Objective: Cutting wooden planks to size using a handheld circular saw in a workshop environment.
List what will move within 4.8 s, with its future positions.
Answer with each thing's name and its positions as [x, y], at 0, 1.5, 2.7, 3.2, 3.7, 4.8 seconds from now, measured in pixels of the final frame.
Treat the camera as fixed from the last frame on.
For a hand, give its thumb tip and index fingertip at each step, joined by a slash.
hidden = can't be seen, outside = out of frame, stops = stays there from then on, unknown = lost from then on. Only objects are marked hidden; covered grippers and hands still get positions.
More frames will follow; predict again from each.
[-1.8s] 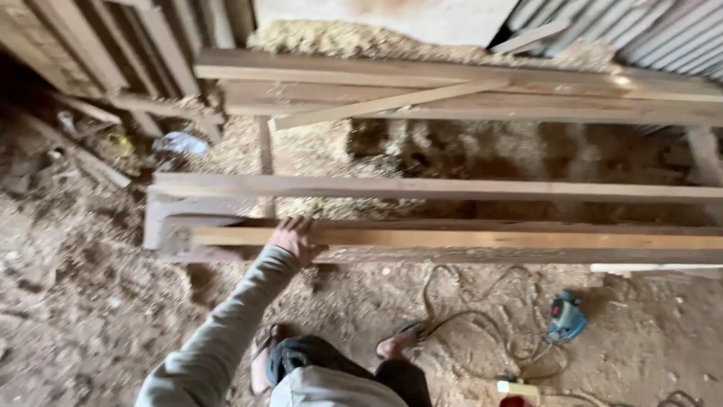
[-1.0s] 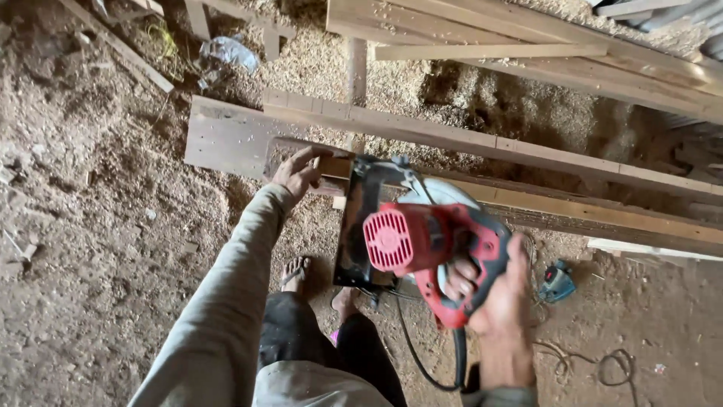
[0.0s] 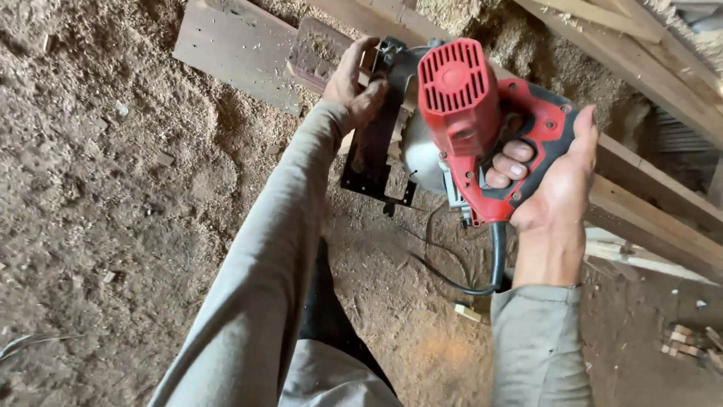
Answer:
red circular saw: [461, 127] [473, 144] [471, 111] [471, 105] [473, 105] [473, 96]
left hand: [380, 82]/[377, 42] [368, 75]/[371, 57] [384, 71]/[381, 49] [382, 62]/[380, 58] [384, 63]/[380, 61] [389, 52]/[380, 57]
right hand: [592, 112]/[519, 124] [600, 124]/[527, 135] [603, 87]/[535, 117] [603, 80]/[536, 110] [603, 77]/[538, 109] [605, 68]/[538, 102]

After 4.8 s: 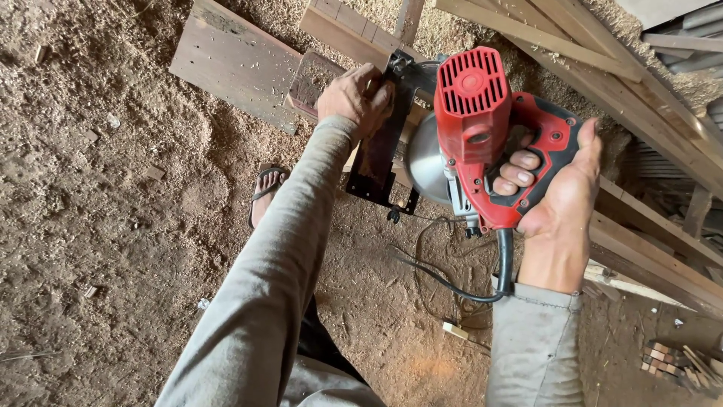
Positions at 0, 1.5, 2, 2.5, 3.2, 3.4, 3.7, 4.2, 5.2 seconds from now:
red circular saw: [470, 136] [476, 116] [477, 105] [474, 112] [492, 109] [490, 106] [479, 106] [487, 111] [618, 286]
left hand: [388, 83]/[379, 86] [395, 66]/[376, 88] [397, 64]/[379, 86] [389, 90]/[367, 91] [379, 86]/[369, 86] [372, 87]/[364, 90] [367, 91]/[347, 82] [342, 50]/[332, 65] [510, 185]/[525, 165]
right hand: [596, 119]/[533, 146] [602, 98]/[539, 129] [604, 88]/[541, 113] [585, 89]/[526, 111] [607, 89]/[538, 91] [603, 91]/[537, 89] [592, 94]/[533, 93] [582, 102]/[535, 99] [701, 312]/[653, 315]

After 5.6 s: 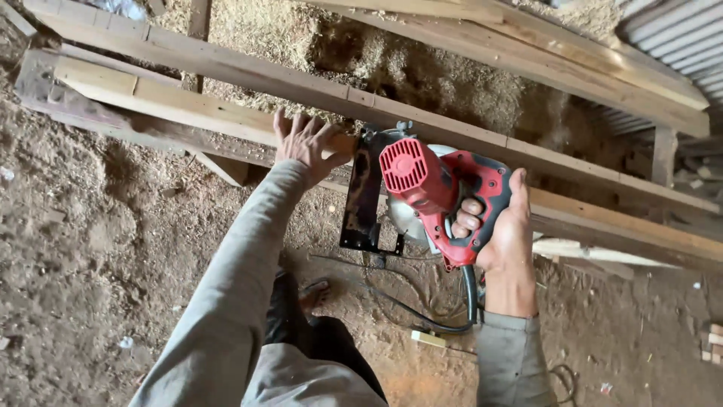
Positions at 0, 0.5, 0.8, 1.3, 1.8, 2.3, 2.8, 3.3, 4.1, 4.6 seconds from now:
red circular saw: [424, 192] [434, 183] [435, 182] [435, 172] [434, 172] [433, 168] [434, 165] [434, 162] [435, 153] [435, 145]
left hand: [349, 158]/[337, 131] [363, 167]/[340, 121] [361, 173]/[346, 117] [363, 171]/[343, 117] [362, 168]/[344, 117] [350, 156]/[344, 116] [354, 158]/[343, 114] [362, 159]/[342, 114] [360, 150]/[341, 124] [364, 139]/[342, 121]
right hand: [522, 166]/[478, 193] [532, 153]/[483, 177] [526, 153]/[481, 180] [527, 147]/[479, 173] [526, 146]/[479, 172] [527, 144]/[483, 172] [526, 141]/[481, 166] [525, 137]/[479, 162] [523, 128]/[481, 156] [526, 120]/[485, 150]

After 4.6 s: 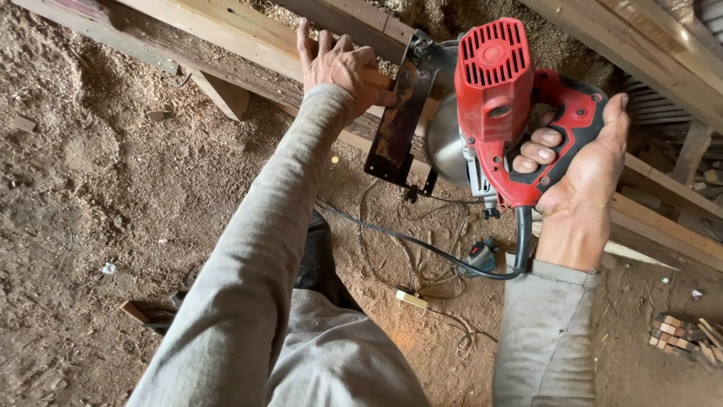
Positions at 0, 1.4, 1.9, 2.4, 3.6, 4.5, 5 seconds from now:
red circular saw: [495, 111] [487, 103] [491, 101] [482, 144] [659, 251] [672, 247] [664, 241]
left hand: [400, 89]/[374, 62] [383, 92]/[367, 82] [378, 94]/[359, 85] [364, 94]/[353, 84] [560, 203]/[544, 168] [569, 217]/[557, 161] [567, 211]/[551, 165]
right hand: [625, 96]/[558, 127] [609, 88]/[550, 99] [607, 90]/[550, 105] [589, 152]/[526, 168] outside/[701, 245] outside/[720, 257] outside/[716, 251]

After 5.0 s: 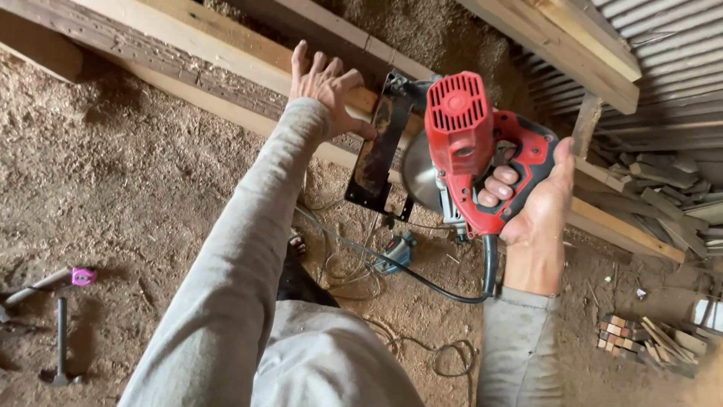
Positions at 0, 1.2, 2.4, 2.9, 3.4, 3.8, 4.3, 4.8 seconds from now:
red circular saw: [460, 153] [465, 144] [468, 133] [469, 126] [470, 114] stops
left hand: [377, 138]/[359, 83] [382, 129]/[363, 83] [387, 120]/[359, 88] [390, 114]/[358, 90] [390, 100]/[356, 95] [378, 105]/[348, 92] [360, 106]/[331, 88] [340, 105]/[314, 92]
right hand: [571, 140]/[512, 156] [574, 132]/[517, 149] [575, 121]/[518, 139] [578, 111]/[520, 129] [583, 95]/[523, 119] [581, 89]/[514, 108] [566, 96]/[504, 107] [577, 95]/[513, 101]

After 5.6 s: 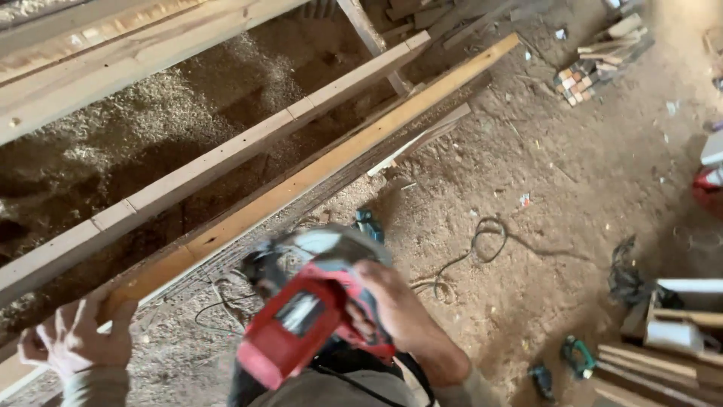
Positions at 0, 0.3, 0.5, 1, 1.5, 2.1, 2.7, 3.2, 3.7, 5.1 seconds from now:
red circular saw: [307, 311] [428, 201] [443, 154] [442, 127] [444, 125] [441, 119] [439, 118] [440, 117] [442, 115] [437, 111]
left hand: [134, 300]/[107, 291] [202, 252]/[188, 225] [354, 174]/[334, 148] [388, 169]/[341, 130] [385, 163]/[340, 129] [384, 158]/[340, 127] [383, 157]/[339, 129] [381, 157]/[339, 129] [379, 154]/[340, 129] [374, 151]/[343, 130]
right hand: [358, 262]/[347, 294] [502, 169]/[470, 203] [513, 104]/[487, 145] [492, 59]/[460, 97] [494, 63]/[468, 98] [493, 63]/[470, 96] [491, 62]/[469, 96] [492, 60]/[467, 94] [491, 57]/[467, 91] [486, 51]/[463, 87]

